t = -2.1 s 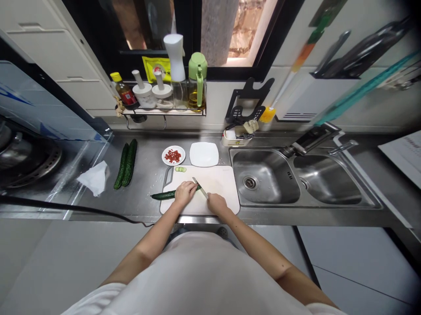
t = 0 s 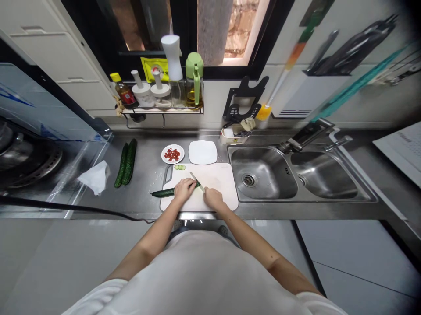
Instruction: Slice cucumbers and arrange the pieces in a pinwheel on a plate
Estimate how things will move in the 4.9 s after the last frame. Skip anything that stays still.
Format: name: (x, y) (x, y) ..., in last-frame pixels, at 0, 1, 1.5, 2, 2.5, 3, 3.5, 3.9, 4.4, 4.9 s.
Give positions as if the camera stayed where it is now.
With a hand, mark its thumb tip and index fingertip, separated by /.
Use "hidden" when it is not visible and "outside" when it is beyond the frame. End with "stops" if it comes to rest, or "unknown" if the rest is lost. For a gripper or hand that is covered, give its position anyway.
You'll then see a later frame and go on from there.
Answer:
kitchen knife with black handle: (201, 186) (200, 185) (203, 190) (213, 193) (214, 192) (216, 192) (217, 192) (218, 192) (217, 192) (215, 185)
cucumber slice: hidden hidden hidden hidden (200, 183) (201, 182) (185, 169) stops
left hand: (195, 184)/(196, 183) (195, 183)/(196, 183) (195, 183)/(196, 183) (194, 181)/(194, 182) (198, 180)/(197, 178) (200, 181)/(200, 181) (184, 169)/(184, 167) (183, 168)/(184, 167) (184, 167)/(185, 167) (187, 174)/(188, 173)
right hand: (206, 193)/(205, 192) (206, 192)/(205, 191) (210, 197)/(209, 196) (217, 197)/(216, 196) (220, 194)/(217, 186) (222, 195)/(219, 187) (224, 197)/(222, 188) (225, 197)/(223, 189) (225, 197)/(223, 189) (222, 192)/(221, 191)

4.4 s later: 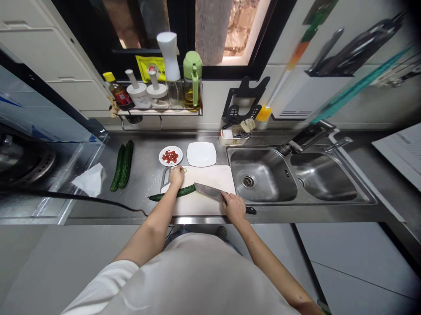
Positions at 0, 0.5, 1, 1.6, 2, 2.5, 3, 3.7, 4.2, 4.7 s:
kitchen knife with black handle: (216, 195) (214, 188) (208, 187) (201, 190) (201, 189) (203, 193) (202, 193) (201, 192) (198, 187) (202, 193)
left hand: (182, 170)/(183, 169) (185, 178)/(186, 176) (193, 187)/(194, 187) stops
right hand: (224, 201)/(222, 192) (221, 196)/(221, 194) (210, 193)/(211, 195) (207, 196)/(207, 196) (206, 196)/(207, 196) (209, 201)/(208, 201) (210, 200)/(208, 200) (208, 199)/(206, 198) (204, 194)/(202, 193) (209, 200)/(207, 200)

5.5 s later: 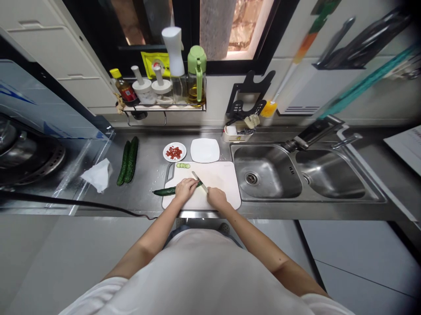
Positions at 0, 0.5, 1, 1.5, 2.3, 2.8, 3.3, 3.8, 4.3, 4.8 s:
kitchen knife with black handle: (203, 186) (202, 184) (205, 189) (204, 187) (206, 190) (204, 186) (208, 191) (216, 185) stops
left hand: (197, 183)/(198, 182) (197, 184)/(198, 182) (197, 183)/(198, 182) (197, 183)/(198, 182) (197, 183)/(198, 182) (197, 182)/(198, 181) (197, 182)/(198, 181) (197, 182)/(198, 181) (203, 181)/(201, 179) (205, 180)/(204, 180)
right hand: (210, 193)/(208, 193) (209, 191)/(206, 191) (213, 196)/(210, 196) (211, 194)/(208, 194) (214, 199)/(212, 199) (212, 194)/(209, 194) (215, 201)/(214, 201) (221, 197)/(221, 190) (222, 196)/(222, 187) (221, 194)/(223, 195)

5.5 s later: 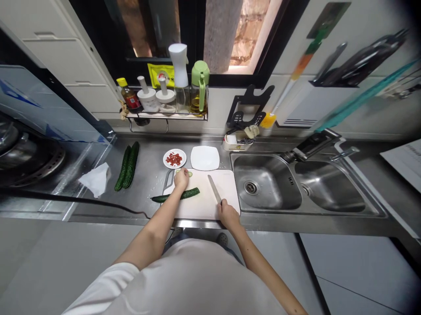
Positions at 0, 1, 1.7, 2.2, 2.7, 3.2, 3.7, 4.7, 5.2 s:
kitchen knife with black handle: (216, 192) (215, 192) (217, 192) (206, 194) (205, 196) (206, 198) (205, 196) (202, 194) (204, 198)
left hand: (186, 173)/(188, 171) (186, 175)/(190, 174) (195, 189)/(195, 188) stops
right hand: (219, 204)/(221, 205) (220, 204)/(222, 205) (221, 203)/(223, 204) (212, 204)/(213, 204) (211, 205)/(211, 205) (213, 209)/(213, 208) (212, 207)/(211, 206) (208, 203)/(208, 202) (210, 207)/(210, 206)

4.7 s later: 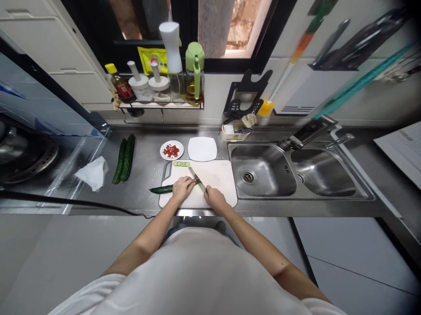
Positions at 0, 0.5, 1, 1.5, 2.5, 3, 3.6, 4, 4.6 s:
right hand: (206, 193)/(206, 192) (208, 196)/(208, 195) (203, 190)/(203, 188) (212, 200)/(211, 200) (208, 197)/(208, 196) (207, 195)/(207, 194) (209, 198)/(209, 198) (205, 192)/(205, 191) (209, 198)/(210, 198)

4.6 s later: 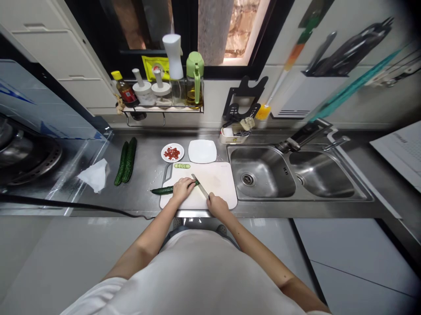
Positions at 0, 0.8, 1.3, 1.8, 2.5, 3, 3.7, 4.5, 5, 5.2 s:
kitchen knife with black handle: (204, 191) (211, 190) (211, 191) (216, 186) (215, 188) (215, 187) (214, 187) (213, 183) (205, 183) (206, 184)
cucumber slice: hidden (207, 183) (203, 181) (193, 171) (190, 166) stops
left hand: (194, 183)/(195, 181) (193, 176)/(194, 172) (205, 183)/(205, 180) (191, 171)/(192, 170) (187, 165)/(188, 166) (190, 167)/(189, 165) (190, 166)/(189, 165) (189, 180)/(189, 180) (194, 184)/(195, 181) (194, 186)/(194, 182)
right hand: (209, 199)/(210, 199) (220, 203)/(220, 198) (219, 203)/(218, 195) (225, 201)/(225, 195) (225, 201)/(225, 196) (225, 200)/(224, 196) (223, 200)/(222, 195) (221, 196)/(221, 196) (212, 194)/(212, 194) (213, 194)/(213, 195)

